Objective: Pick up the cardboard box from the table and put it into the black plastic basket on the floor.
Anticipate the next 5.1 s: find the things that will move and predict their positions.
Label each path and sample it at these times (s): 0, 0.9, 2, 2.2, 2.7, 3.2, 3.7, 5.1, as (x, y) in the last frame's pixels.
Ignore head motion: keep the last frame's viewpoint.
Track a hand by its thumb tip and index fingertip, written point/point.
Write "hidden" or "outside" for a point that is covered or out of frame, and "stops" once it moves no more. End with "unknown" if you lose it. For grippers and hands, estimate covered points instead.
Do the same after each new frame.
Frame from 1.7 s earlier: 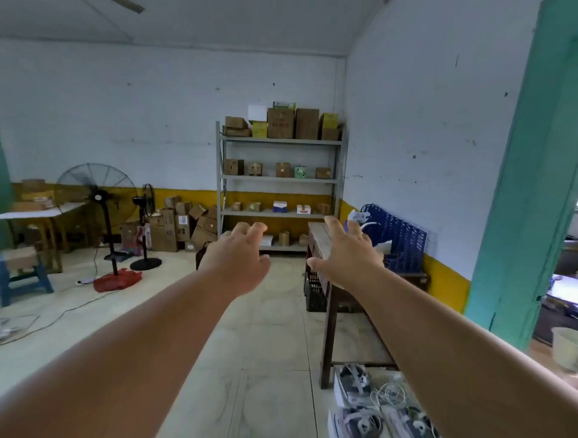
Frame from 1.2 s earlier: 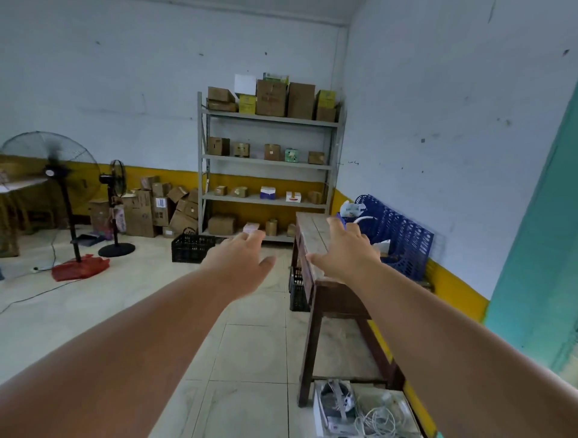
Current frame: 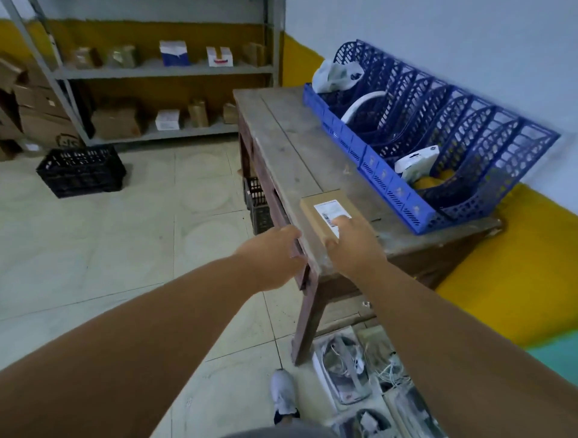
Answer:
flat cardboard box with white label: (332, 217) (253, 152) (1, 115) (3, 98) outside outside outside (73, 178)
left hand: (305, 255)/(301, 235) (237, 148)/(232, 143) outside outside outside outside outside (76, 180)/(73, 184)
right hand: (326, 235)/(335, 221) (268, 143)/(277, 142) (14, 104)/(24, 107) (16, 91)/(23, 92) outside outside outside (78, 178)/(76, 176)

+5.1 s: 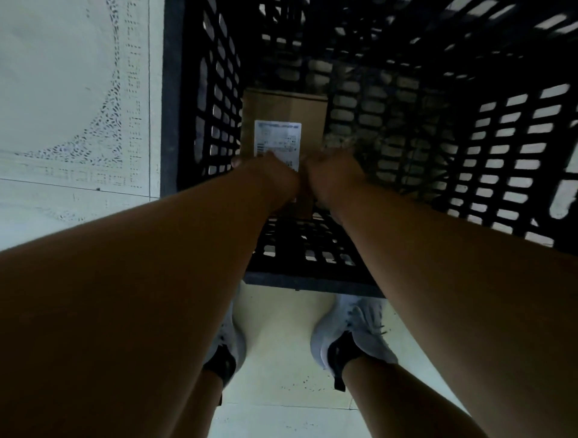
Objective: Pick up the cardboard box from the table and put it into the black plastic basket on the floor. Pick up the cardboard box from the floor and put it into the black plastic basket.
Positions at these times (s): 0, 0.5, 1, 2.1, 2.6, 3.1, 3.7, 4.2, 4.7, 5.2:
flat cardboard box with white label: (282, 144) (291, 162) stops
left hand: (300, 172)/(270, 156) (302, 186)/(295, 137) unknown
right hand: (305, 160)/(312, 168) (357, 147)/(353, 146) unknown

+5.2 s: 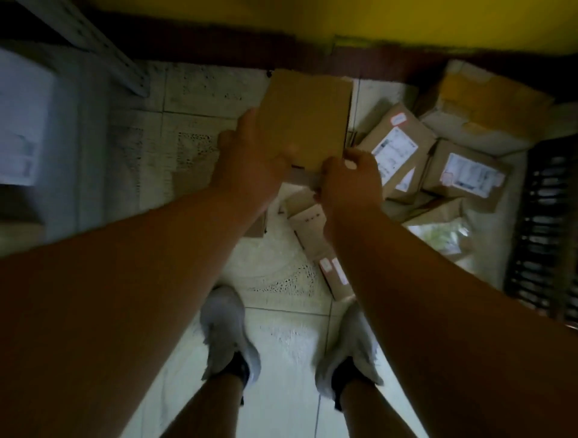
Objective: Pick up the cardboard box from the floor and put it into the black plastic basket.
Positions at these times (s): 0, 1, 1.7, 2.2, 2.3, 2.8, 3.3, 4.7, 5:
flat cardboard box with two red-edged stickers: (304, 125) hidden hidden hidden hidden hidden hidden outside outside

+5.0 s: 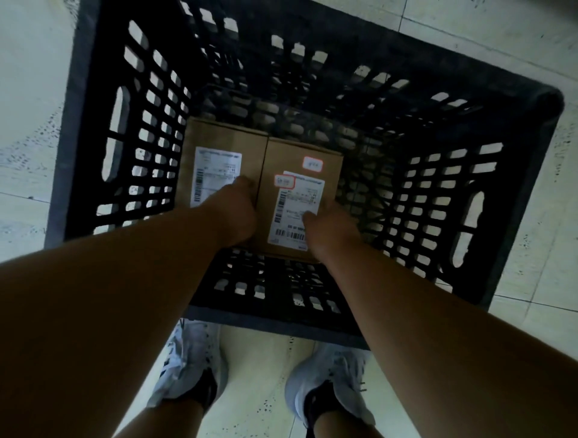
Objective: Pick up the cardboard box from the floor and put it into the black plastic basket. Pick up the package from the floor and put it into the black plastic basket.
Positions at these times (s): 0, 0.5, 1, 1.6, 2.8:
left hand: (250, 211)/(255, 196) (238, 232)/(249, 193) unknown
right hand: (307, 208)/(312, 201) (285, 218)/(303, 202) (506, 22)/outside unknown

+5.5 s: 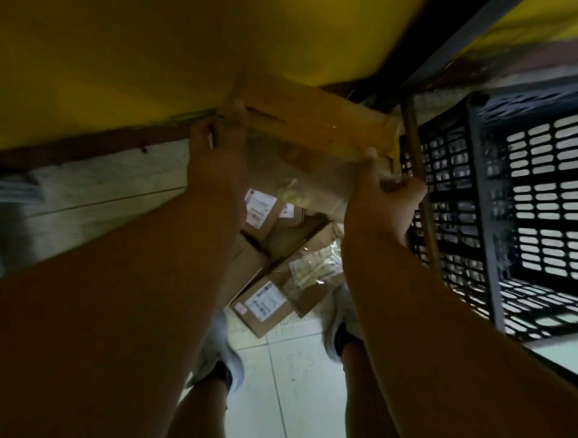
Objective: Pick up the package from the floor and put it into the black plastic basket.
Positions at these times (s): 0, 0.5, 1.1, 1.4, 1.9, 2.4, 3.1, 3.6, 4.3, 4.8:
long cardboard package with yellow tape: (312, 144) hidden hidden hidden hidden hidden hidden hidden outside outside

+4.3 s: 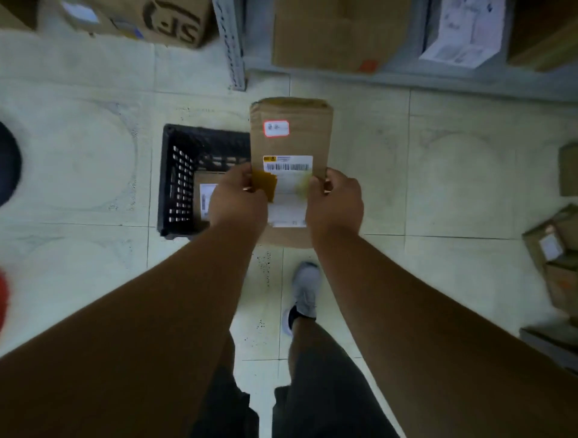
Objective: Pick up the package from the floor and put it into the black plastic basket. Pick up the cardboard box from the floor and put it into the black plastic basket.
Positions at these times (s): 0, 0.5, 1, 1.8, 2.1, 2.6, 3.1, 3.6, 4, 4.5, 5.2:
long cardboard package with yellow tape: (289, 172) (284, 189) (289, 188) (288, 191) (286, 197) (286, 197) (286, 197) hidden hidden hidden hidden
left hand: (266, 190)/(272, 167) (268, 192)/(268, 183) (284, 198)/(289, 194) (272, 209)/(272, 206) (269, 173)/(270, 162) unknown
right hand: (314, 176)/(320, 172) (279, 192)/(296, 182) (278, 206)/(283, 198) (282, 209)/(279, 192) (278, 173)/(277, 155) unknown

